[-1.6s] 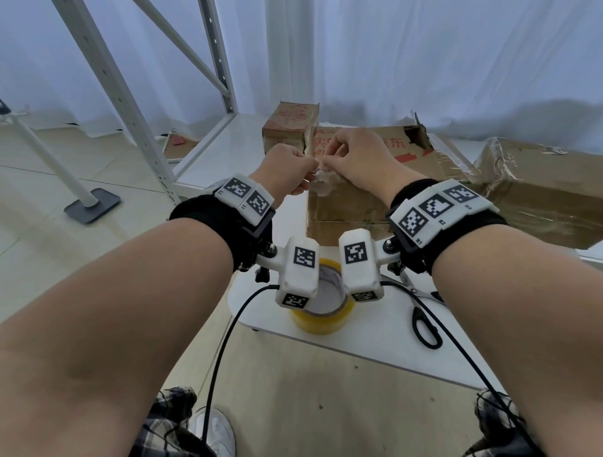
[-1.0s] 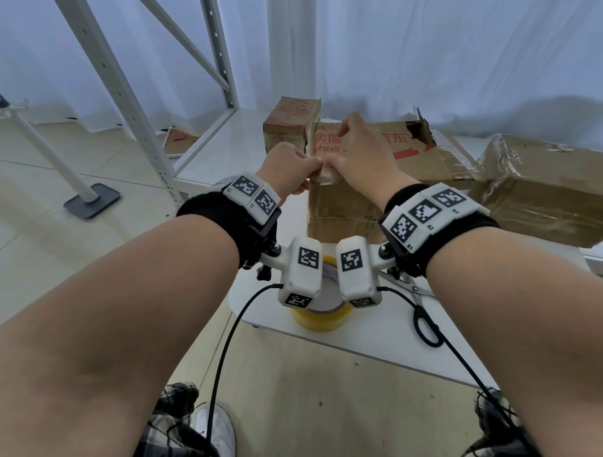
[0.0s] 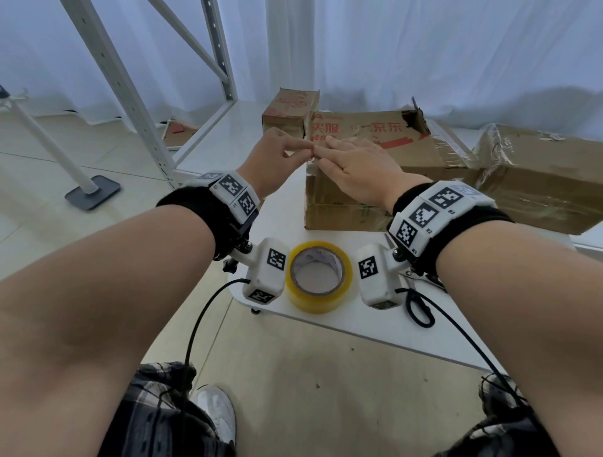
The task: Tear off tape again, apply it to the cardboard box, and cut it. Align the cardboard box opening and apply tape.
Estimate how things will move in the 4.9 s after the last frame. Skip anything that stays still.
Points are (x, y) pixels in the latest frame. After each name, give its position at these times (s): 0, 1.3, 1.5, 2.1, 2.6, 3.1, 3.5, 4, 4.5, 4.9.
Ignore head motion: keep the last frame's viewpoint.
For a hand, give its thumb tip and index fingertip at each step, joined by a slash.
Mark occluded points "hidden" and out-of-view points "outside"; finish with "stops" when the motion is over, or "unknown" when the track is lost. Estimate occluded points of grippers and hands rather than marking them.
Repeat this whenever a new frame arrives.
cardboard box with red Chinese lettering: (368, 172) (368, 172) (368, 170) (360, 167) (356, 169) (352, 164) (345, 163) (336, 163) (340, 165) (342, 172)
strip of clear tape: (317, 158) (333, 152) (336, 153) (329, 117) hidden hidden hidden hidden hidden hidden
left hand: (310, 148)/(314, 141) (326, 163)/(325, 140) (326, 170)/(310, 137) (328, 109)/(301, 136) (343, 127)/(285, 114) (342, 147)/(309, 117) (370, 172)/(363, 141) (319, 168)/(329, 155) (359, 171)/(344, 172) (351, 167)/(296, 138)
right hand: (320, 159)/(312, 143) (342, 175)/(347, 138) (361, 171)/(362, 156) (427, 128)/(442, 115) (431, 156)/(440, 128) (406, 161)/(413, 132) (407, 153)/(428, 124) (378, 157)/(381, 153) (376, 168)/(381, 187) (372, 173)/(383, 187)

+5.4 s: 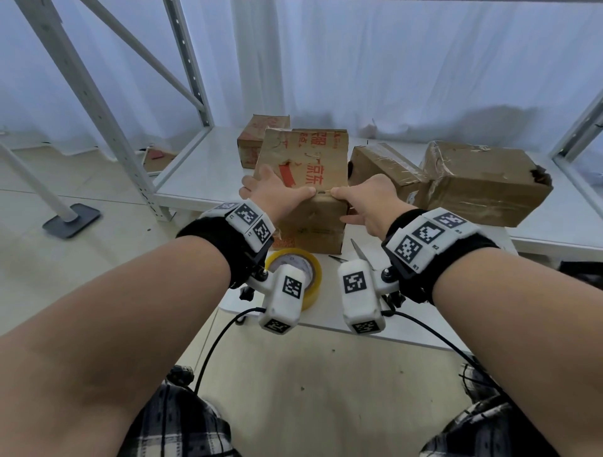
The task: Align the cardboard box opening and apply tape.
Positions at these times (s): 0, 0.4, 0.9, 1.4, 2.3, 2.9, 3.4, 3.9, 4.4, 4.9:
cardboard box with red Chinese lettering: (303, 188) (308, 189) (307, 189) (308, 190) (306, 190) (303, 189) (303, 188) (305, 189) (303, 188) (302, 153)
left hand: (313, 188)/(271, 177) (316, 194)/(312, 189) (311, 196)/(306, 195) (315, 199)/(319, 191) (321, 194)/(317, 186) (322, 195)/(316, 195) (319, 193)/(318, 191) (317, 191)/(274, 160) (316, 186)/(268, 161) (312, 173)/(266, 145)
right hand: (330, 188)/(342, 192) (329, 197)/(340, 196) (327, 203)/(340, 201) (331, 193)/(346, 191) (332, 200)/(340, 190) (332, 203)/(337, 190) (333, 192)/(339, 192) (332, 192)/(339, 197) (333, 186)/(332, 188) (339, 166)/(333, 159)

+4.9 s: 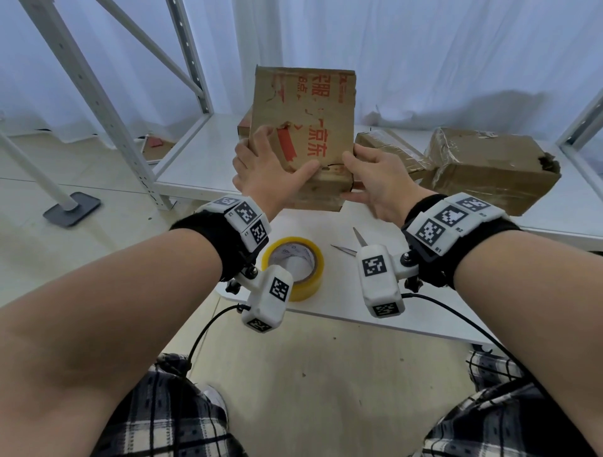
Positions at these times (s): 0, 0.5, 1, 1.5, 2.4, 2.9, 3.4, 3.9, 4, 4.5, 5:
cardboard box with red Chinese lettering: (304, 139) (307, 160) (303, 163) (308, 162) (297, 162) (300, 162) (310, 166) (307, 173) stops
yellow roll of packing tape: (293, 268) (293, 268) (293, 268) (293, 268) (293, 268) (293, 268) (293, 268) (293, 268) (295, 269) (321, 232) (317, 226)
left hand: (315, 159)/(267, 131) (311, 167)/(281, 152) (305, 170)/(274, 158) (320, 179)/(307, 164) (313, 175)/(309, 174) (309, 167)/(269, 146) (309, 170)/(281, 145) (325, 239)/(311, 224) (324, 279)/(306, 264) (346, 237)/(331, 235) (341, 205)/(334, 222)
right hand: (342, 153)/(336, 145) (334, 181)/(337, 154) (332, 187)/(338, 180) (331, 187)/(339, 177) (327, 175)/(333, 177) (324, 174)/(342, 163) (342, 177)/(344, 148) (351, 219)/(368, 196) (351, 235)/(364, 218) (332, 251)/(338, 202) (323, 232)/(330, 187)

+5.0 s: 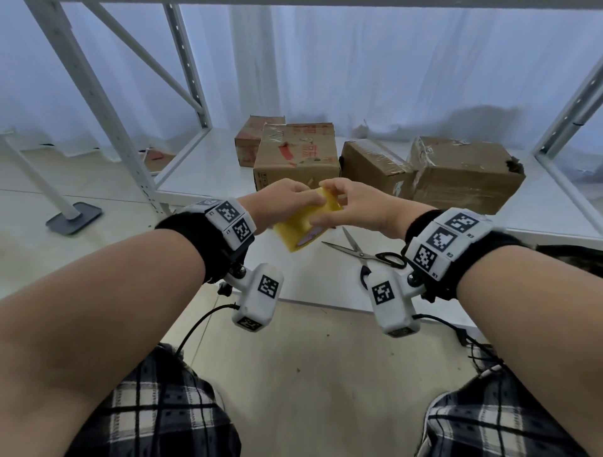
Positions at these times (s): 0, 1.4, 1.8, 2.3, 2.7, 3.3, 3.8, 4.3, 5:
yellow roll of packing tape: (306, 220) (329, 191) (335, 180) (340, 158) (331, 190) (340, 164) (329, 188) (336, 167) (334, 173)
left hand: (326, 198)/(320, 213) (332, 171)/(336, 152) (335, 163)/(334, 137) (332, 156)/(327, 123) (342, 174)/(334, 159) (335, 158)/(328, 133) (330, 166)/(331, 150) (331, 154)/(328, 127) (334, 161)/(326, 146)
right hand: (310, 222)/(318, 185) (338, 163)/(340, 166) (346, 157)/(348, 158) (353, 168)/(352, 157) (342, 171)/(340, 157) (347, 171)/(345, 163) (337, 167)/(343, 157) (349, 163)/(347, 165) (344, 163)/(345, 163)

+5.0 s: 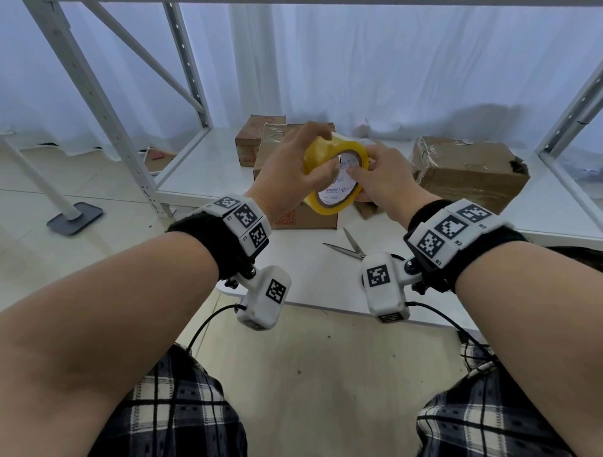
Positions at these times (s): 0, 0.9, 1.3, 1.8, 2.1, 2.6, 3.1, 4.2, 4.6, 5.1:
yellow roll of packing tape: (335, 174) (336, 181) (337, 180) (318, 150) (316, 151) (314, 154) (308, 162) (312, 168) (313, 168) (331, 165)
left hand: (335, 163)/(327, 148) (335, 164)/(333, 150) (344, 167)/(326, 153) (348, 159)/(324, 137) (352, 165)/(321, 137) (345, 171)/(317, 136) (339, 175)/(313, 152) (342, 181)/(324, 159) (338, 172)/(326, 160) (341, 176)/(334, 141)
right hand: (345, 164)/(347, 164) (344, 171)/(343, 168) (345, 170)/(344, 165) (355, 143)/(340, 109) (352, 145)/(327, 129) (340, 138)/(338, 141) (335, 138)/(335, 142) (322, 155)/(329, 143) (321, 156)/(322, 135) (349, 162)/(344, 127)

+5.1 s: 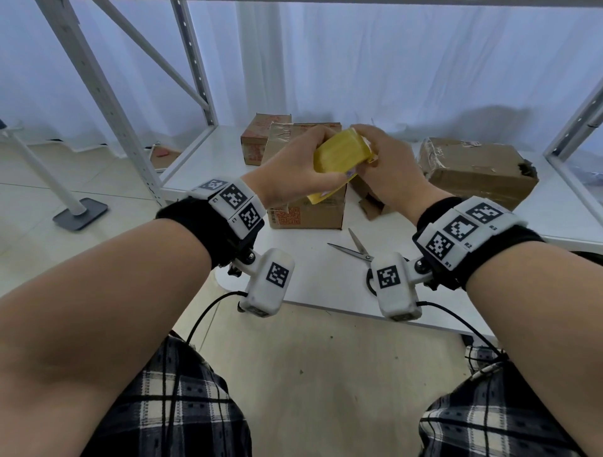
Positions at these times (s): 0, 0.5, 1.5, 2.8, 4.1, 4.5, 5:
yellow roll of packing tape: (338, 165) (332, 177) (331, 182) (335, 179) stops
left hand: (349, 177)/(343, 141) (354, 170)/(330, 150) (348, 170)/(332, 149) (351, 168)/(337, 148) (350, 169)/(334, 156) (354, 170)/(340, 155) (350, 169)/(329, 164)
right hand: (357, 162)/(352, 127) (348, 165)/(346, 136) (342, 171)/(345, 151) (348, 169)/(348, 143) stops

